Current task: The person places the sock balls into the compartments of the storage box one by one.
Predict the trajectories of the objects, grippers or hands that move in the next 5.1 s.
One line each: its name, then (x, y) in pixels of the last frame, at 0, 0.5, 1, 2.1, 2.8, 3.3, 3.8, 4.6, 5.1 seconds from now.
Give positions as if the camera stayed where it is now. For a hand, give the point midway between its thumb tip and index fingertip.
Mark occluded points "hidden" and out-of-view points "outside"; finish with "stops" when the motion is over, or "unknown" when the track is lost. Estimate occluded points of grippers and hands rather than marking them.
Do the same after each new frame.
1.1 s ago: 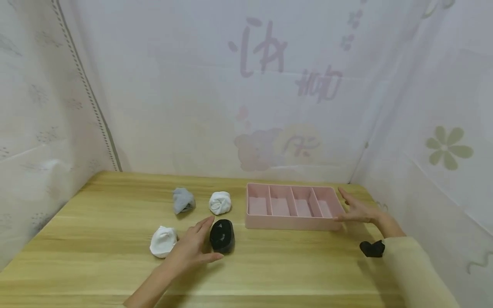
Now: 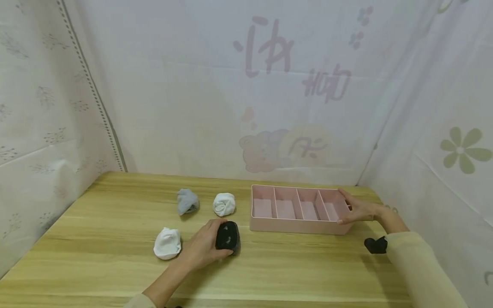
black sock ball: (228, 237) (237, 204) (258, 195) (267, 204) (268, 205) (267, 206) (262, 206) stops
left hand: (222, 236) (232, 205) (254, 194) (260, 206) (260, 208) (260, 209) (258, 202) (181, 236) (168, 247)

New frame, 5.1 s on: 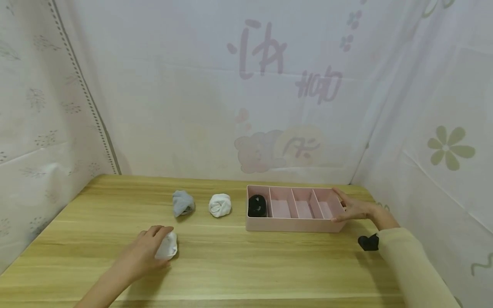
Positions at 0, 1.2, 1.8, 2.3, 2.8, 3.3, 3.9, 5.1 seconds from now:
white sock ball: (167, 246) (224, 213) (271, 198) (284, 205) (285, 210) (285, 211) (284, 209) (279, 209)
left hand: (163, 249) (217, 210) (265, 193) (279, 200) (277, 209) (276, 211) (279, 207) (218, 204)

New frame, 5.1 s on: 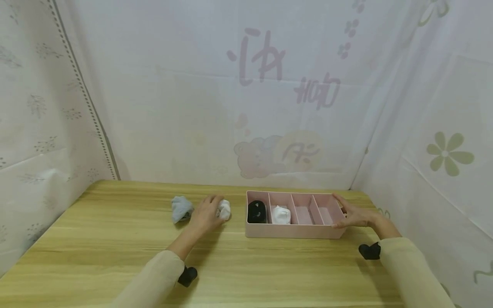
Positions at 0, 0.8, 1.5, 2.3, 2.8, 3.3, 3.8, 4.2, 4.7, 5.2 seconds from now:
white sock ball: (223, 210) (231, 196) (282, 194) (307, 205) (312, 215) (311, 217) (309, 217) (308, 215) stops
left hand: (217, 209) (224, 198) (275, 193) (301, 205) (305, 214) (303, 216) (302, 217) (305, 210) (286, 204) (241, 199)

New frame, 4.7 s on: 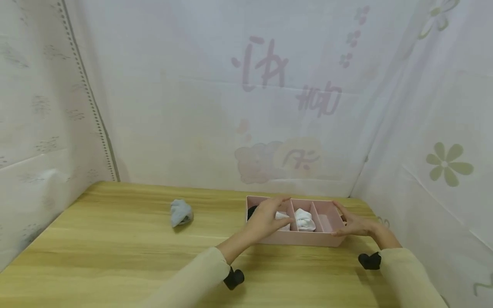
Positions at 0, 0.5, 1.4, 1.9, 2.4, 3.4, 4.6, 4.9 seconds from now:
gray sock ball: (181, 213) (181, 213) (181, 213) (184, 211) (187, 209) (268, 195) (322, 208) (326, 209)
left hand: (286, 209) (241, 203) (180, 202) (177, 209) (177, 207) (261, 193) (314, 205) (318, 206)

